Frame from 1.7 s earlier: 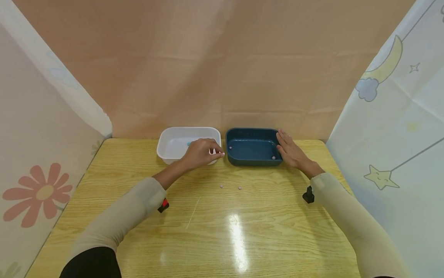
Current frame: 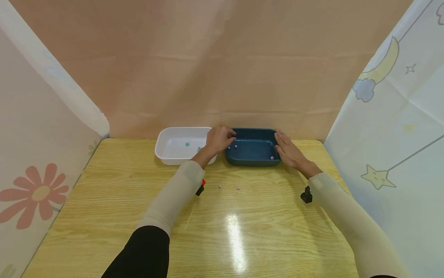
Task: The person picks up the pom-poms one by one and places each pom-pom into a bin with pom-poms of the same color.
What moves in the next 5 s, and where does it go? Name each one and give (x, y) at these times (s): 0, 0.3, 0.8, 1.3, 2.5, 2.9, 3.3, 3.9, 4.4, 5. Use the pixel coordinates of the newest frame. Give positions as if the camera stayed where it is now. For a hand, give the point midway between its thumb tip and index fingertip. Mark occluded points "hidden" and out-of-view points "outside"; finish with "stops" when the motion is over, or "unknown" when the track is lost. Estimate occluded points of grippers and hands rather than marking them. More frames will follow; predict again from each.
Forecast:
left hand: (239, 137) (235, 137) (232, 143) (228, 153) (220, 176) (220, 182) (221, 184) (223, 188) stops

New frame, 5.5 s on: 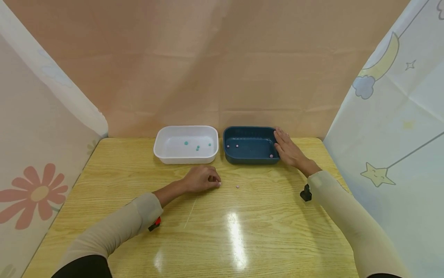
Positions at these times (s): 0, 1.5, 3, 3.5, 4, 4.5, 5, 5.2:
small pink pom-pom: (220, 183) (226, 164) (235, 142) (235, 139) (232, 155) hidden hidden hidden
left hand: (223, 186) (228, 168) (238, 143) (239, 139) (238, 139) (235, 139) (237, 145) (235, 149)

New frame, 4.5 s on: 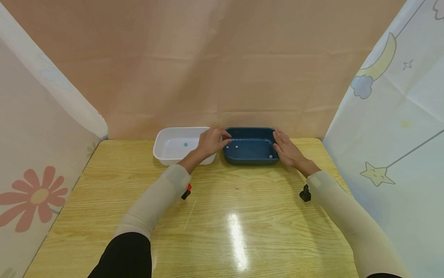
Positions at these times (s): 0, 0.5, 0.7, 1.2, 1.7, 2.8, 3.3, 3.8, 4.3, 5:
small pink pom-pom: (237, 188) (237, 188) (237, 188) (237, 188) (237, 188) (237, 188) (237, 187) (237, 187) (237, 185) (237, 175)
left hand: (235, 140) (236, 145) (235, 150) (231, 160) (234, 174) (241, 188) (241, 190) (242, 190) (241, 188) (240, 177)

